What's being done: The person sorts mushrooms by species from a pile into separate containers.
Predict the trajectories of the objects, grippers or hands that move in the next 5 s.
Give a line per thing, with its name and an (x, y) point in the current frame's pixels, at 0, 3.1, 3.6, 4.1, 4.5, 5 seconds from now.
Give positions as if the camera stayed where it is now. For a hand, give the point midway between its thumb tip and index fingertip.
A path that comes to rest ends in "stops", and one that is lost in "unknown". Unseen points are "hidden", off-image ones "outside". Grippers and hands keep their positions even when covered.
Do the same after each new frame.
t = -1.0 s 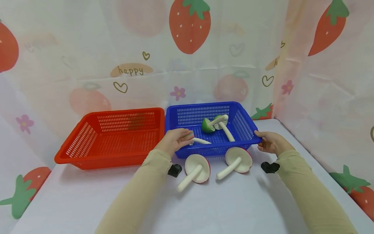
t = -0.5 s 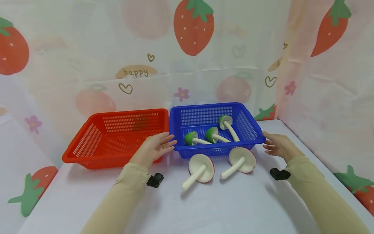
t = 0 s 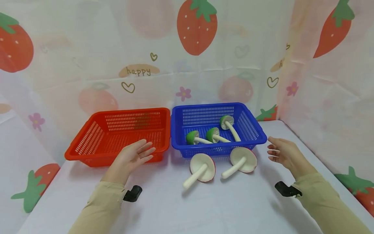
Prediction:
red-capped mushroom with white stem: (241, 162) (242, 164) (241, 156) (233, 149) (226, 141) (218, 133)
right hand: (258, 137) (234, 168) (233, 161) (228, 154) (222, 147) (215, 140)

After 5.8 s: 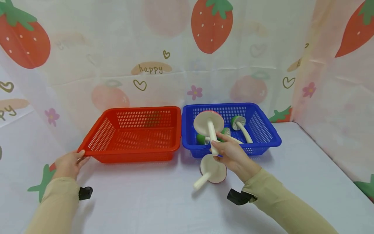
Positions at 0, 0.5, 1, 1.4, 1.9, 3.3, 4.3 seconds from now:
red-capped mushroom with white stem: (210, 128) (197, 124) (187, 124) (179, 122) (171, 126) (159, 144) (159, 144)
right hand: (210, 134) (196, 131) (185, 129) (178, 127) (172, 125) (184, 132) (211, 158)

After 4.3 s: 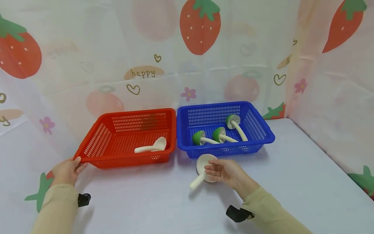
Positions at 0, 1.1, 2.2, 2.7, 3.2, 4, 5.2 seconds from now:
red-capped mushroom with white stem: (205, 171) (207, 170) (204, 163) (199, 154) (193, 146) (180, 139) (166, 126)
right hand: (207, 158) (199, 171) (198, 165) (196, 155) (190, 147) (179, 141) (166, 131)

